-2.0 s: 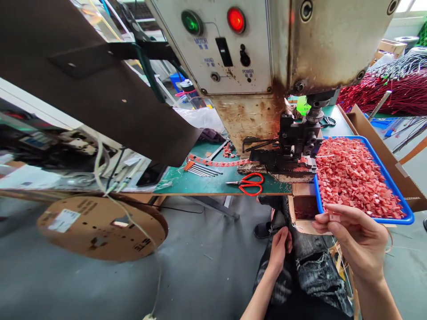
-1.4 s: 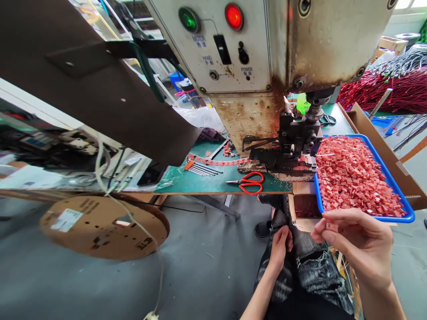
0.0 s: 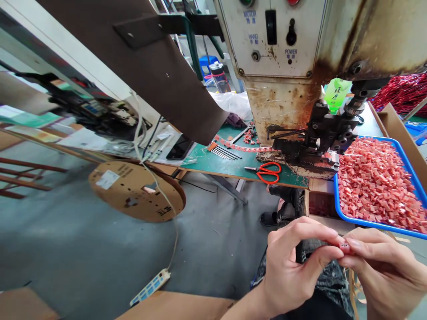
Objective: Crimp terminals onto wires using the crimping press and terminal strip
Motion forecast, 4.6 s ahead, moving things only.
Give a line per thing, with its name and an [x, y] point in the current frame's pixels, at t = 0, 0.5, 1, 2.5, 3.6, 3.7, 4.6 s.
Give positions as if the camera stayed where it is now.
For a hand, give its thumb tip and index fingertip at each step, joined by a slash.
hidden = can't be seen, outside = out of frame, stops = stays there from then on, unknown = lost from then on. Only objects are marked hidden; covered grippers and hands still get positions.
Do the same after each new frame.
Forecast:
small red insulated terminal: hidden hidden hidden hidden [368, 240] [366, 242] [342, 249]
left hand: [342, 256]/[340, 244] [339, 250]/[338, 241] [323, 260]/[320, 262] [317, 252]/[316, 259] [316, 253]/[317, 259] [318, 254]/[317, 259] [337, 254]/[346, 256]
right hand: [334, 259]/[347, 249] [337, 245]/[350, 240] [373, 172]/[364, 165] [378, 182]/[381, 177] [358, 244]/[377, 250] [356, 247]/[376, 254] [342, 259]/[351, 262]

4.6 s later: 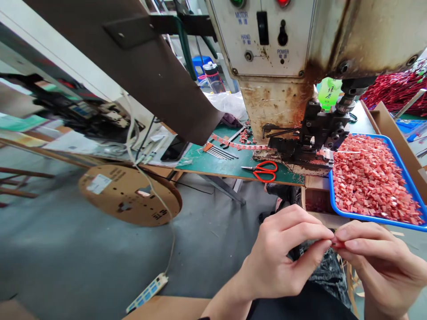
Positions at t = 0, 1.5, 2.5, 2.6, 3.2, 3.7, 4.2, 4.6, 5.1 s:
small red insulated terminal: [335, 240] [332, 240] [325, 239] [327, 237] [324, 236] [335, 227] [337, 213] [336, 207] [338, 207]
left hand: [329, 245]/[338, 245] [325, 242]/[331, 244] [324, 237]/[325, 245] [325, 242]/[328, 244] [318, 241]/[327, 247] [304, 224]/[306, 236] [336, 212]/[337, 213] [332, 210]/[339, 211] [327, 205]/[328, 212]
right hand: [335, 250]/[343, 251] [331, 245]/[338, 241] [333, 243]/[333, 253] [335, 244]/[334, 252] [333, 244]/[326, 247] [340, 233]/[339, 233] [341, 218]/[339, 214] [341, 210]/[337, 207] [341, 208]/[341, 204]

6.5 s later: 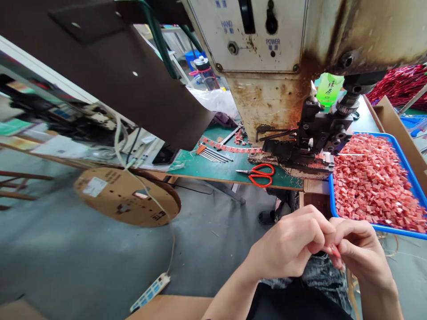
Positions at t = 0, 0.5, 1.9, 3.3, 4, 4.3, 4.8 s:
small red insulated terminal: [333, 249] [343, 244] hidden hidden hidden hidden hidden
left hand: [325, 241]/[313, 262] [331, 238]/[324, 250] [328, 257]/[328, 257] [337, 276]/[336, 275] stops
right hand: [337, 247]/[332, 249] [346, 245]/[345, 242] [388, 198]/[396, 189] [352, 165]/[347, 159] [350, 166]/[346, 160] stops

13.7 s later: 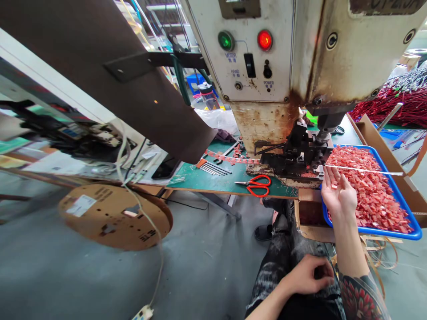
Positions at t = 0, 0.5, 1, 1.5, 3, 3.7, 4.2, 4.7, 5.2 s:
small red insulated terminal: hidden hidden hidden hidden hidden hidden [338, 228] [336, 239] hidden
left hand: [333, 286]/[334, 283] [334, 285]/[334, 283] [334, 285]/[334, 282] [335, 284]/[334, 283] [336, 286]/[334, 283] [333, 283]/[332, 282] [324, 267]/[325, 270] [329, 246]/[331, 245] [275, 210]/[279, 209]
right hand: [340, 177]/[336, 167] [339, 177]/[337, 167] [338, 177]/[336, 169] [334, 178]/[334, 169] [337, 177]/[335, 167] [339, 191]/[338, 180] [337, 233]/[345, 226] [330, 247]/[338, 247] [350, 230]/[350, 215]

